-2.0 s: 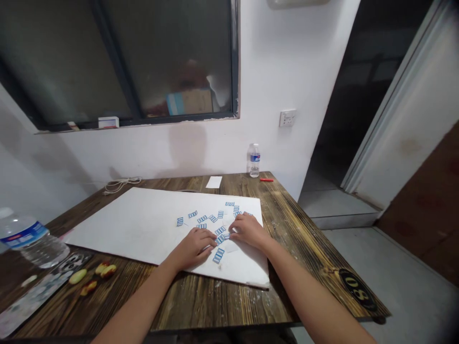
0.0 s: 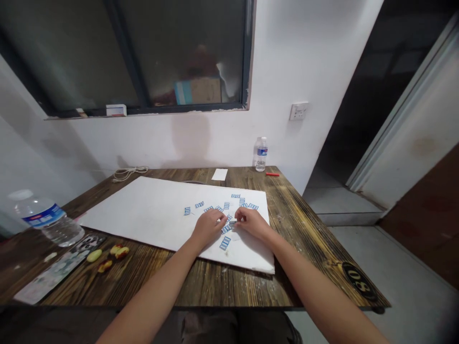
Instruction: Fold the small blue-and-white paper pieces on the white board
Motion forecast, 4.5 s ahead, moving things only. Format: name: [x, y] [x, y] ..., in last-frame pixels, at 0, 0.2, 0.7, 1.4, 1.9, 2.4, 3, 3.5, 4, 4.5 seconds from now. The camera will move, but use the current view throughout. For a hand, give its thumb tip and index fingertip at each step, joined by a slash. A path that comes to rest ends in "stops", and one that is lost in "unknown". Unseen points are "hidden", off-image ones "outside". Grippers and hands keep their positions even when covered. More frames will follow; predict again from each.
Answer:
blue-and-white paper piece: [231, 220] [231, 220] [224, 212] [225, 211] [225, 210] [225, 210] [227, 212] [230, 216] [230, 216] [232, 210]
blue-and-white paper piece: [224, 243] [224, 243] [224, 243] [224, 246] [224, 246] [225, 243] [227, 218] hidden hidden hidden
left hand: [226, 218]/[225, 223] [231, 221]/[230, 223] [221, 212]/[222, 216] [221, 209]/[222, 218] [220, 210]/[221, 218] [221, 209]/[222, 218] [224, 212]/[225, 218] [231, 221]/[235, 220] [230, 218]/[233, 220] [229, 229]/[231, 224]
right hand: [235, 224]/[236, 221] [232, 221]/[235, 222] [225, 244]/[222, 235] [224, 252]/[223, 242] [225, 255]/[224, 244] [225, 254]/[223, 246] [227, 223]/[228, 221] [229, 214]/[234, 216] [231, 215]/[232, 216] [236, 209]/[237, 211]

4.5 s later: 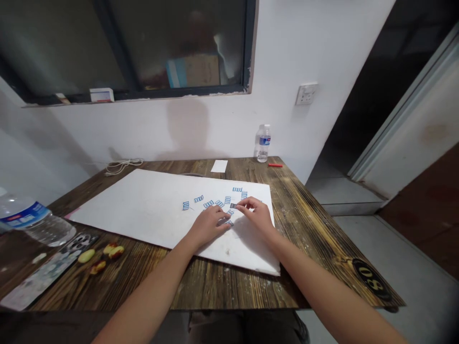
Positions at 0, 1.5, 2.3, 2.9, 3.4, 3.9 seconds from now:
left hand: [231, 226]/[232, 220] [227, 210]/[222, 211] [228, 212]/[226, 208] [223, 208]/[220, 208] stops
right hand: [237, 205]/[238, 207] [233, 210]/[234, 210] [233, 209]/[231, 211] [258, 195]/[257, 195] [257, 204]/[258, 203] [255, 206]/[258, 205]

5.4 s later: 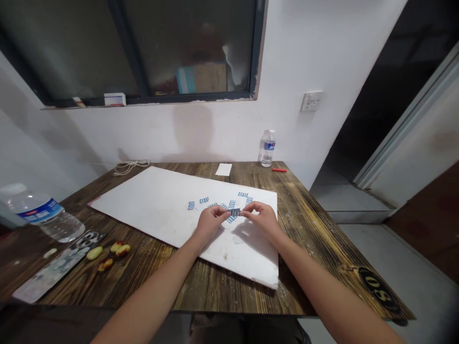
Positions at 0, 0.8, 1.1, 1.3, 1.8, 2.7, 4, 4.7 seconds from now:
blue-and-white paper piece: [251, 205] [251, 205] [251, 205] [251, 205] [251, 208] [251, 211] [234, 216] [236, 214]
right hand: [240, 212]/[244, 213] [238, 214]/[243, 216] [257, 198]/[255, 200] [258, 205]/[253, 198] [255, 211]/[249, 209] [257, 206]/[253, 207] [240, 217]/[239, 217] [240, 215]/[240, 217]

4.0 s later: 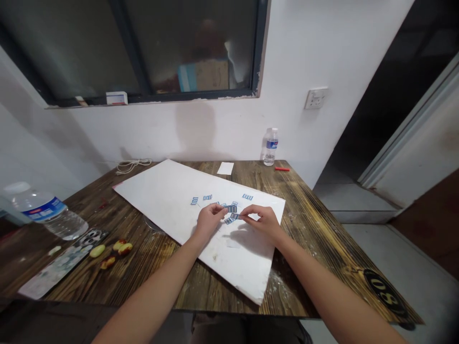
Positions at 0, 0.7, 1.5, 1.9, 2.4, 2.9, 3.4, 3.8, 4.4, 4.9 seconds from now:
blue-and-white paper piece: hidden hidden [251, 213] [253, 213] [252, 213] [253, 213] [251, 214] [249, 206] [239, 213] hidden
left hand: [228, 209]/[225, 212] [236, 217]/[233, 217] [229, 210]/[227, 210] stops
right hand: [242, 217]/[241, 216] [242, 215]/[242, 216] [251, 214]/[253, 212] [252, 215]/[257, 212] [255, 212]/[258, 212] [255, 215]/[258, 214] [256, 210]/[257, 210] [257, 205]/[257, 205] [247, 214]/[246, 213] [244, 212]/[244, 212]

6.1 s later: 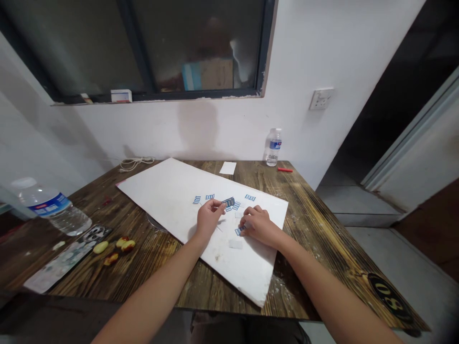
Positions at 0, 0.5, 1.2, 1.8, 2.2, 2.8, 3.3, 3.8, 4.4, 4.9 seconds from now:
blue-and-white paper piece: [229, 203] [230, 203] [236, 208] [240, 215] [241, 214] [243, 210] [242, 210] [241, 210] [236, 215] [241, 210]
blue-and-white paper piece: [238, 230] [239, 231] [240, 218] [240, 215] hidden hidden hidden hidden hidden hidden
blue-and-white paper piece: hidden hidden hidden [202, 221] [202, 221] [204, 223] [204, 218] [234, 212] [236, 216] hidden
left hand: [226, 204]/[223, 207] [227, 204]/[224, 207] [232, 209]/[229, 213] [240, 217]/[236, 220] [238, 216]/[236, 218] [206, 217]/[202, 216] [204, 213]/[203, 216] [230, 215]/[226, 213] [235, 219]/[226, 219] [210, 211]/[206, 209]
right hand: [241, 234]/[241, 229] [241, 234]/[242, 229] [242, 217]/[244, 218] [243, 214]/[246, 218] [243, 214]/[243, 209] [246, 210]/[249, 211] [246, 210]/[248, 211] [244, 211]/[248, 213] [239, 218]/[242, 217] [245, 210]/[246, 210]

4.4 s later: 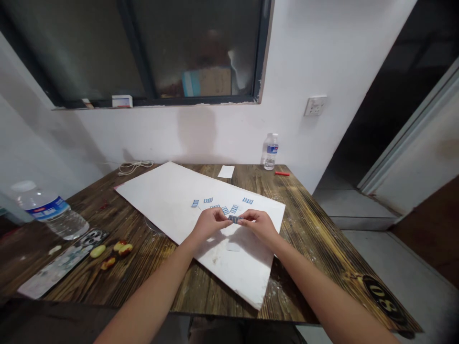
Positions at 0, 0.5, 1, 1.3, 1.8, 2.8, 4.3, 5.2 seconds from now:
blue-and-white paper piece: [234, 219] [238, 213] [239, 212] [239, 211] [236, 216] [239, 211] [239, 213] [236, 219]
blue-and-white paper piece: [208, 224] [208, 224] [209, 224] [224, 213] [235, 215] hidden hidden hidden
blue-and-white paper piece: [212, 215] [212, 215] [212, 215] hidden hidden [211, 215] [223, 214] [235, 219]
left hand: [233, 222]/[224, 223] [208, 215]/[204, 212] [207, 219]/[204, 221] [221, 211]/[217, 212] [231, 215]/[227, 217] [210, 215]/[210, 212] [220, 214]/[217, 212] [232, 219]/[228, 220]
right hand: [237, 221]/[239, 220] [242, 213]/[244, 214] [243, 213]/[244, 213] [243, 212]/[245, 213] [240, 217]/[241, 215] [243, 212]/[244, 212] [242, 214]/[243, 214] [238, 221]/[237, 219]

